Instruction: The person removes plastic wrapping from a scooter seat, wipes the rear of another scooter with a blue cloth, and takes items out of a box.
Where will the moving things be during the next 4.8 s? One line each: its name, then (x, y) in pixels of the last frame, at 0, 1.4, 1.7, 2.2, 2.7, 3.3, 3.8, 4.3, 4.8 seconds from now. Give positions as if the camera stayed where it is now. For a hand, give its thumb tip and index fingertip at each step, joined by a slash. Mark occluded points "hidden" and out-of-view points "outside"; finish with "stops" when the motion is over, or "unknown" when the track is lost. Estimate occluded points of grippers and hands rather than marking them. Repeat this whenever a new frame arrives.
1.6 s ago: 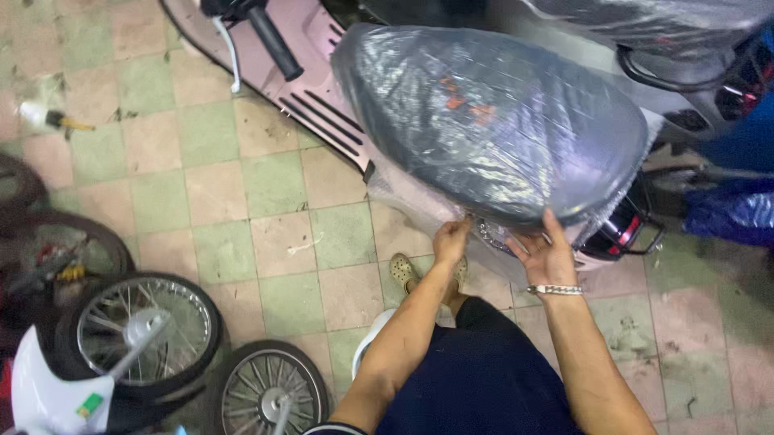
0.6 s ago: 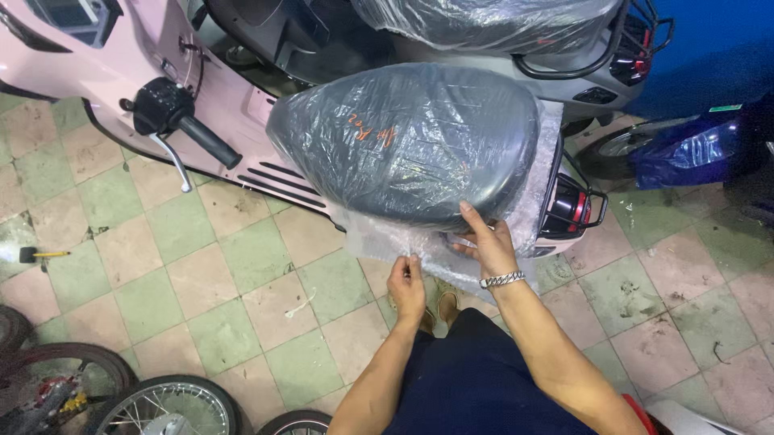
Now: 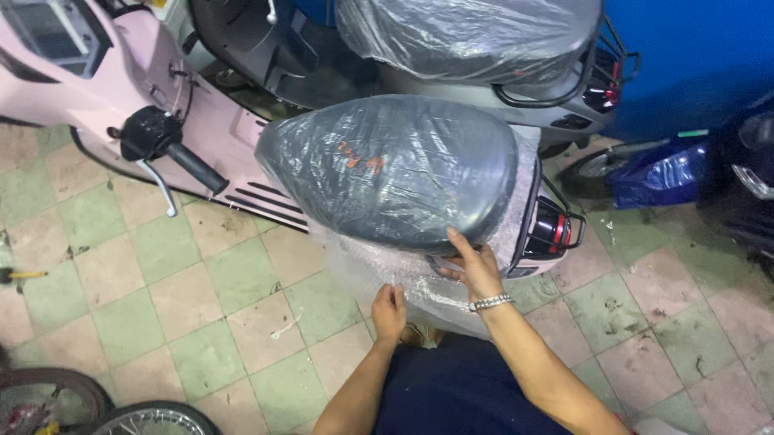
black rubber mallet with yellow handle: (16, 275) (16, 275) (16, 275) (16, 275) (17, 276) outside outside outside (197, 429)
translucent plastic wrapping sheet: (409, 280) (444, 236) stops
plastic-covered scooter seat with orange writing: (393, 169) (489, 153) stops
left hand: (399, 286)/(395, 295) outside outside (9, 301)/(16, 303) (90, 280)/(92, 291) (6, 326)/(9, 332) outside outside/(9, 328) (237, 401)/(266, 392)
right hand: (453, 233)/(458, 236) (184, 319)/(190, 318) (81, 310)/(88, 310) outside (27, 290)/(31, 290) (15, 308)/(27, 311) outside outside (232, 402)/(242, 402)

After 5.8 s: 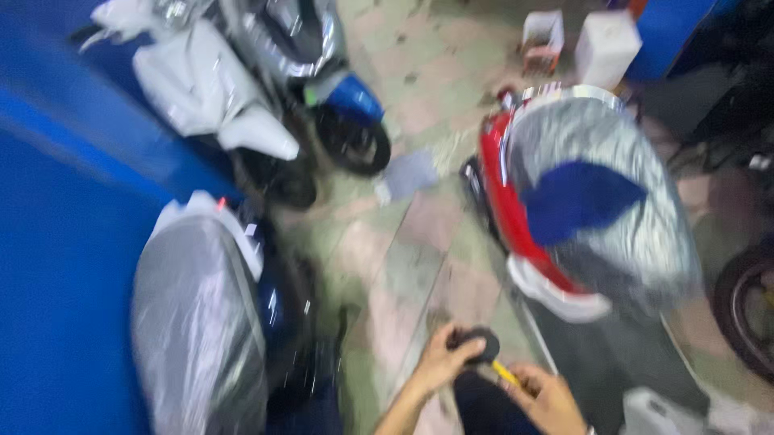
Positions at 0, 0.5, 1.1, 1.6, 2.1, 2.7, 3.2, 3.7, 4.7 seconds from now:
black rubber mallet with yellow handle: (492, 361) (395, 129) outside outside outside outside outside outside outside
left hand: (480, 343)/(472, 334) (364, 128)/(370, 131) outside outside outside outside outside outside outside
right hand: (505, 385)/(506, 372) (395, 140)/(396, 136) outside outside outside outside outside outside outside

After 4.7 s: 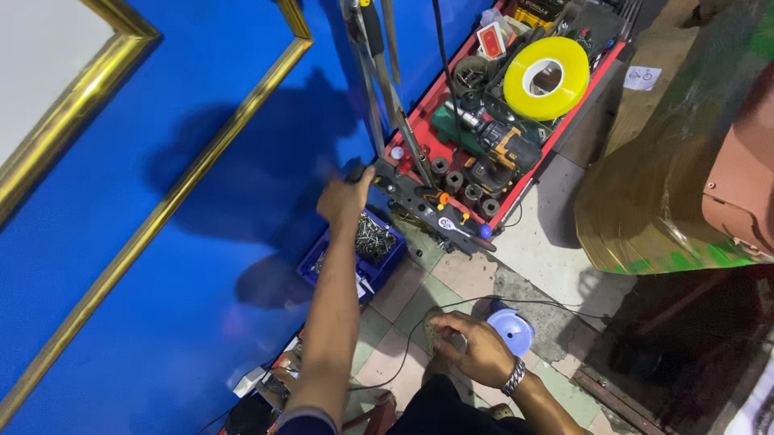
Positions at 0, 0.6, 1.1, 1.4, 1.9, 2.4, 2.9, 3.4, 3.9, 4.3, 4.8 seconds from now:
black rubber mallet with yellow handle: (354, 173) (371, 176) hidden hidden hidden hidden hidden hidden hidden hidden hidden
left hand: (374, 171)/(341, 185) (383, 247)/(382, 251) outside outside outside outside outside outside outside outside outside
right hand: (435, 347)/(431, 324) (474, 360)/(468, 342) outside outside outside outside outside outside outside outside outside

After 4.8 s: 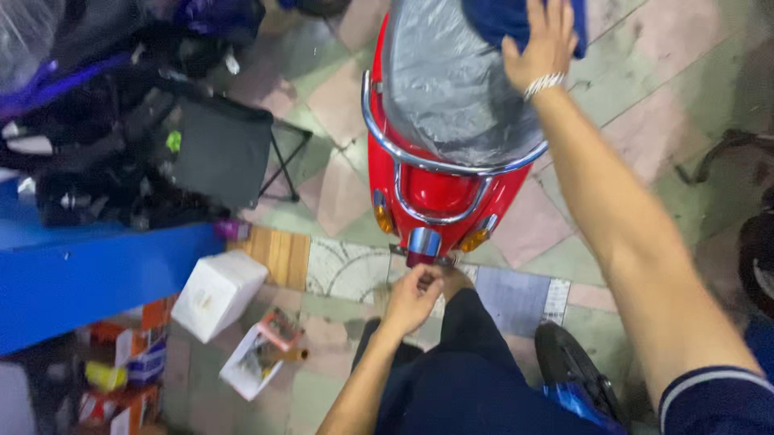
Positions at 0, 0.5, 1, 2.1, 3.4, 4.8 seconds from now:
blue cloth: (520, 24) (512, 152) (416, 296) (394, 272) (301, 275) outside
left hand: (441, 283)/(438, 277) (400, 261)/(400, 248) (407, 324)/(415, 311) (361, 278)/(374, 276) (278, 268)/(279, 245) outside
right hand: (509, 42)/outside (539, 204)/(551, 197) (438, 312)/(447, 302) (370, 270)/(380, 259) (394, 262)/(390, 253) outside

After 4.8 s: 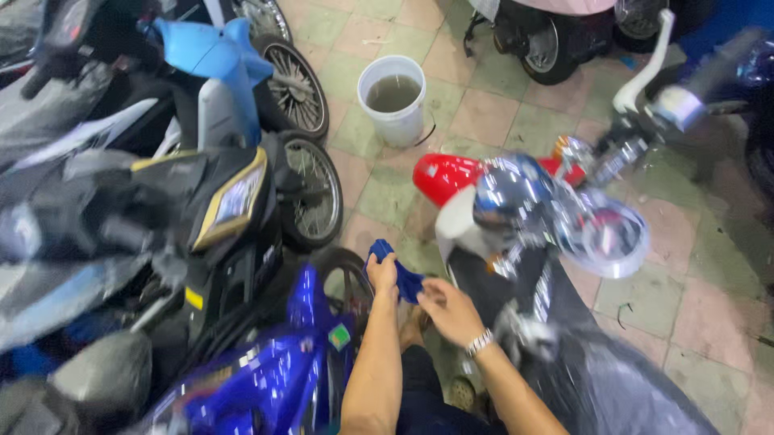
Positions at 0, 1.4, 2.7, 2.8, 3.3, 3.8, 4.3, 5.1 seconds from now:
blue cloth: (394, 273) (402, 120) stops
red and white scooter: (568, 314) (568, 314) (528, 315) (520, 312) (526, 309) (519, 299) (540, 294) (567, 283)
left hand: (393, 254)/(388, 251) (526, 308)/(530, 307) outside outside outside outside outside outside
right hand: (420, 297)/(425, 283) (520, 428)/(515, 409) outside outside outside outside outside outside

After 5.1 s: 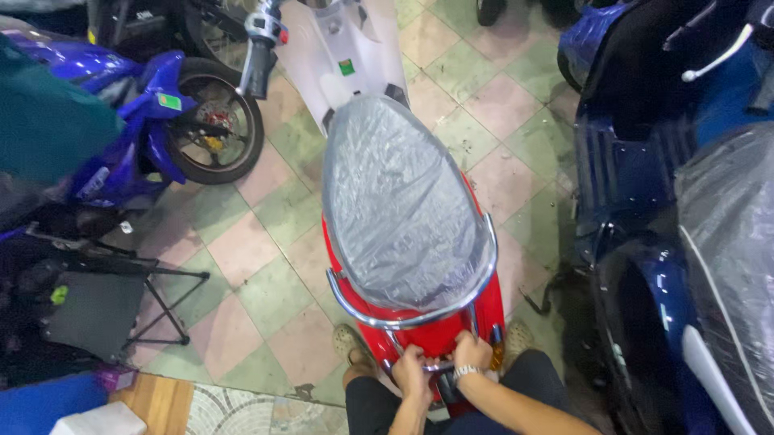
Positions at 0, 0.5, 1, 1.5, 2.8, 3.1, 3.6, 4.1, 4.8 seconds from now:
red and white scooter: (397, 193) (392, 204) (378, 220) (383, 215) (484, 222) (482, 225) (501, 216) (502, 216) (513, 219)
left hand: (418, 350)/(423, 353) (363, 363)/(361, 371) (294, 357)/(292, 359) (303, 340)/(293, 346) (448, 376)/(443, 378) (434, 378)/(430, 378) (460, 368)/(453, 369) (456, 377)/(452, 380) (468, 372)/(463, 373)
right hand: (463, 337)/(458, 346) (410, 367)/(404, 373) (336, 369)/(336, 379) (336, 357)/(338, 365) (493, 382)/(484, 390) (477, 384)/(475, 394) (501, 369)/(503, 379) (501, 382)/(493, 389) (514, 377)/(512, 384)

